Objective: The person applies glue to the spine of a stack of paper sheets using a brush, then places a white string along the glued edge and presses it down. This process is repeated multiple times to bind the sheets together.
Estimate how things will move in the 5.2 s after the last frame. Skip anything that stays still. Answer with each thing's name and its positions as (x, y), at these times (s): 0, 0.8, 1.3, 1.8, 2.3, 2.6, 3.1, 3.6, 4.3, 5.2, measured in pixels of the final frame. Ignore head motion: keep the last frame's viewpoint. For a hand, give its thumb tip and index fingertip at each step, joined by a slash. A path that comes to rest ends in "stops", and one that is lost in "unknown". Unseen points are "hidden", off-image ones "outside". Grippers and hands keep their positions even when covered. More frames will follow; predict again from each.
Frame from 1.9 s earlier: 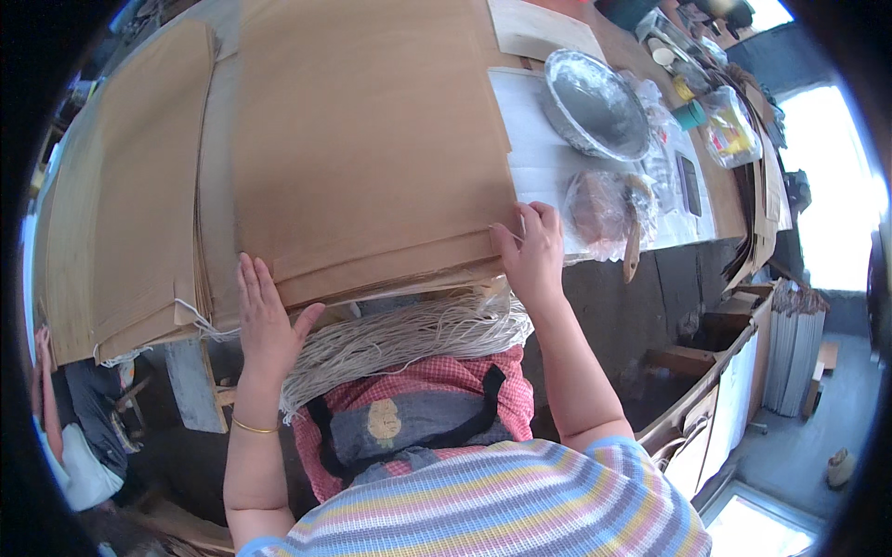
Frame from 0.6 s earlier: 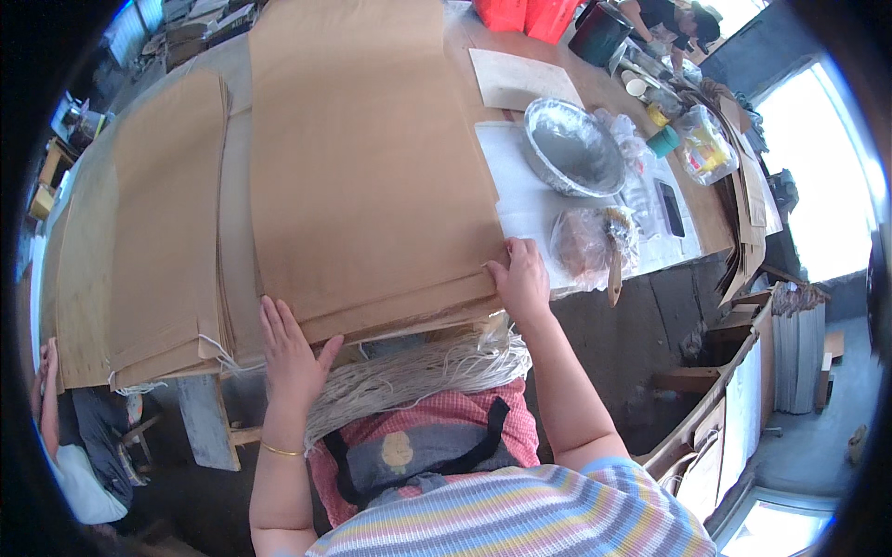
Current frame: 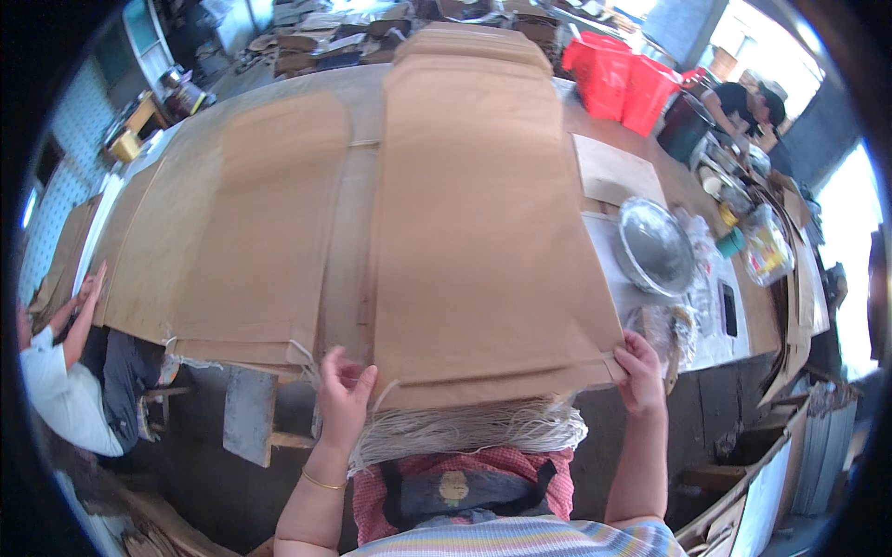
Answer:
wooden-handled glue brush: (675, 348) (675, 348) (675, 348) (703, 284) (684, 264) (685, 263) (475, 363) (466, 350) (685, 322) (678, 354)
brown paper sheet: (481, 230) (264, 229) (340, 259) stops
left hand: (380, 371)/(353, 352) (171, 321)/(172, 327) (372, 388)/(365, 373) (425, 384)/(421, 360) (410, 443)/(410, 438) (396, 450)/(398, 444) (393, 437)/(393, 435) (401, 412)/(398, 411) (392, 410)/(388, 411) (388, 354)/(385, 352)
right hand: (612, 347)/(608, 335) (318, 335)/(320, 332) (635, 378)/(624, 358) (704, 289)/(708, 288) (685, 252)/(687, 267) (700, 241)/(698, 254) (473, 372)/(472, 364) (463, 354)/(463, 348) (683, 337)/(683, 319) (594, 350)/(591, 344)

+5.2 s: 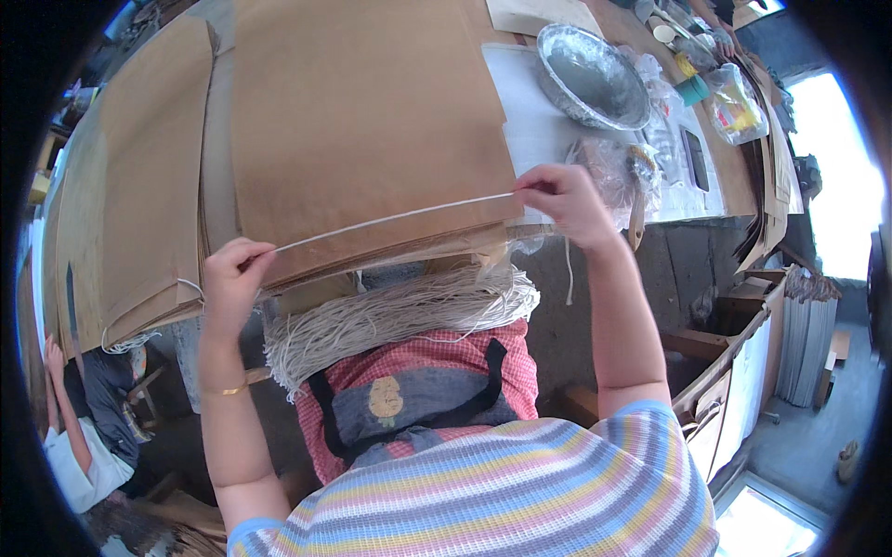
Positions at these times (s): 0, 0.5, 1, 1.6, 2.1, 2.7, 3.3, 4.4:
brown paper sheet: (362, 111) (362, 111) (361, 121) (362, 104) (362, 104) (362, 104) (362, 104) (148, 176)
white string: (394, 216) (395, 221) (379, 227) hidden hidden hidden hidden hidden
left hand: (270, 256)/(267, 254) (283, 262)/(282, 249) (301, 274)/(295, 247) (352, 260)/(313, 221) (326, 280)/(262, 235) (327, 276)/(263, 234) unknown
right hand: (525, 198)/(520, 191) (505, 218)/(529, 208) (485, 206)/(483, 198) (411, 231)/(410, 189) (497, 197)/(518, 176) (495, 194)/(516, 172) (497, 191)/(516, 167) (211, 251)/(218, 234)

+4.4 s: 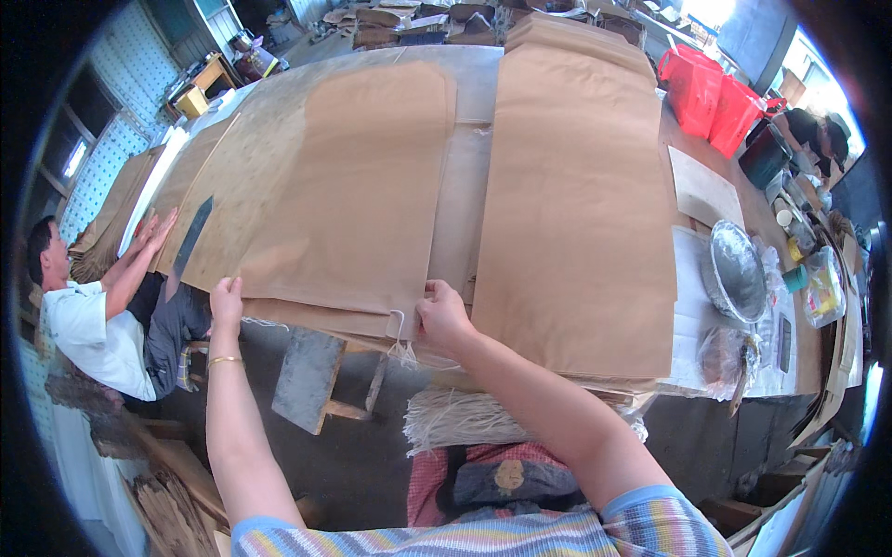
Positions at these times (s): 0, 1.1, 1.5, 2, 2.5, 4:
wooden-handled glue brush: (743, 369) (693, 383) (565, 340) (663, 345) (745, 375) (744, 378)
brown paper sheet: (360, 195) (358, 227) stops
left hand: (236, 279)/(236, 286) (500, 425)/(502, 415) (493, 414)/(495, 404) (489, 390)/(493, 381) (506, 433)/(504, 431) (487, 357)/(508, 345)
right hand: (411, 302)/(415, 289) (705, 373)/(705, 373) (557, 329)/(558, 338) (655, 332)/(665, 344) (742, 393)/(744, 374) (650, 365)/(670, 353)

